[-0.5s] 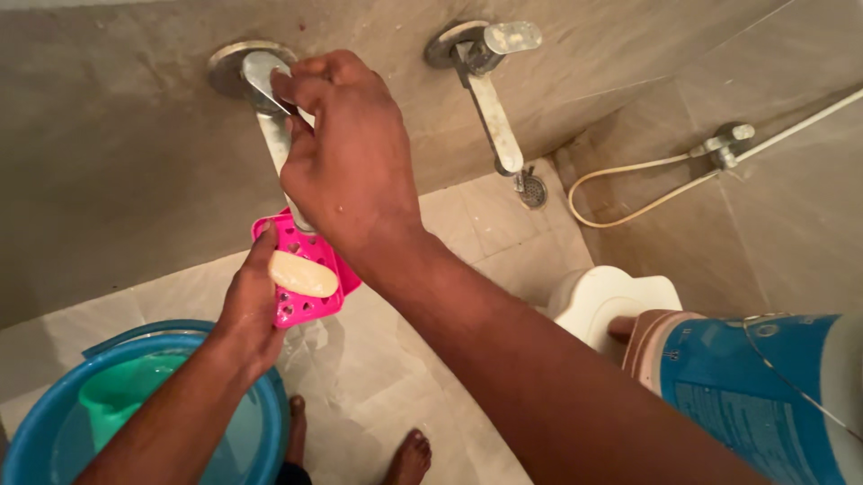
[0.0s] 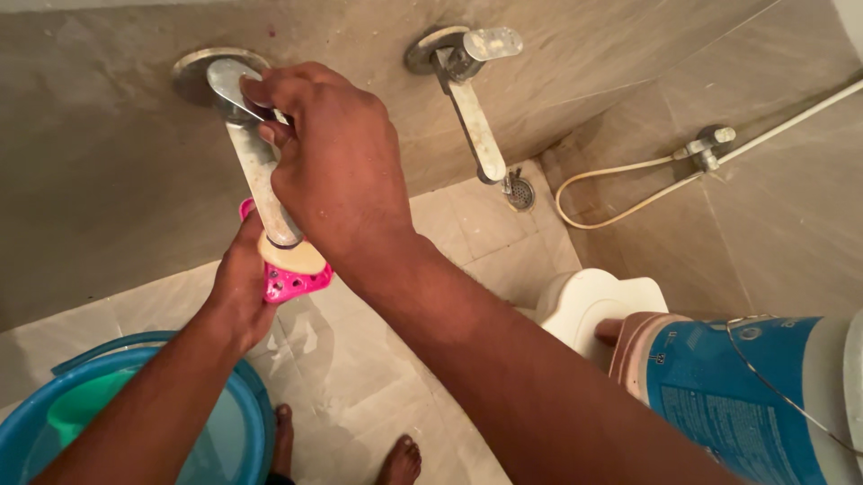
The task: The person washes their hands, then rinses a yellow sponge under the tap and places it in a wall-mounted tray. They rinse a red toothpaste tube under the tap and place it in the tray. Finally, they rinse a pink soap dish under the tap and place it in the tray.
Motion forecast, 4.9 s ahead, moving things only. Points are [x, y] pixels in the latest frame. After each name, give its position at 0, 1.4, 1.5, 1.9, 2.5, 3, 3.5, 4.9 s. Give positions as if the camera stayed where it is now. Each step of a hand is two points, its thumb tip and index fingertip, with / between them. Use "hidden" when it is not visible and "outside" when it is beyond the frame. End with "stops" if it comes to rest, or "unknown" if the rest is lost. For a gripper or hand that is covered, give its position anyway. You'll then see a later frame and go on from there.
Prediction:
pink soap dish with lid and soap bar: [291, 269] [295, 285] [288, 285] [282, 274] [294, 269] [298, 268] [300, 280] [397, 451]
chrome tap lever handle: [243, 89] [231, 103] stops
left hand: [262, 201]/[297, 196] [265, 250]/[299, 258] [256, 253]/[289, 258] [241, 250]/[272, 248] [263, 245]/[290, 239] [270, 238]/[303, 235] [285, 249]/[316, 240] [310, 413]/[398, 394]
right hand: [276, 126]/[248, 82] [325, 248]/[307, 268] [326, 250]/[307, 260] [312, 257]/[314, 245] [292, 279]/[340, 222] [311, 252]/[352, 215] [325, 264]/[346, 231] outside/[438, 395]

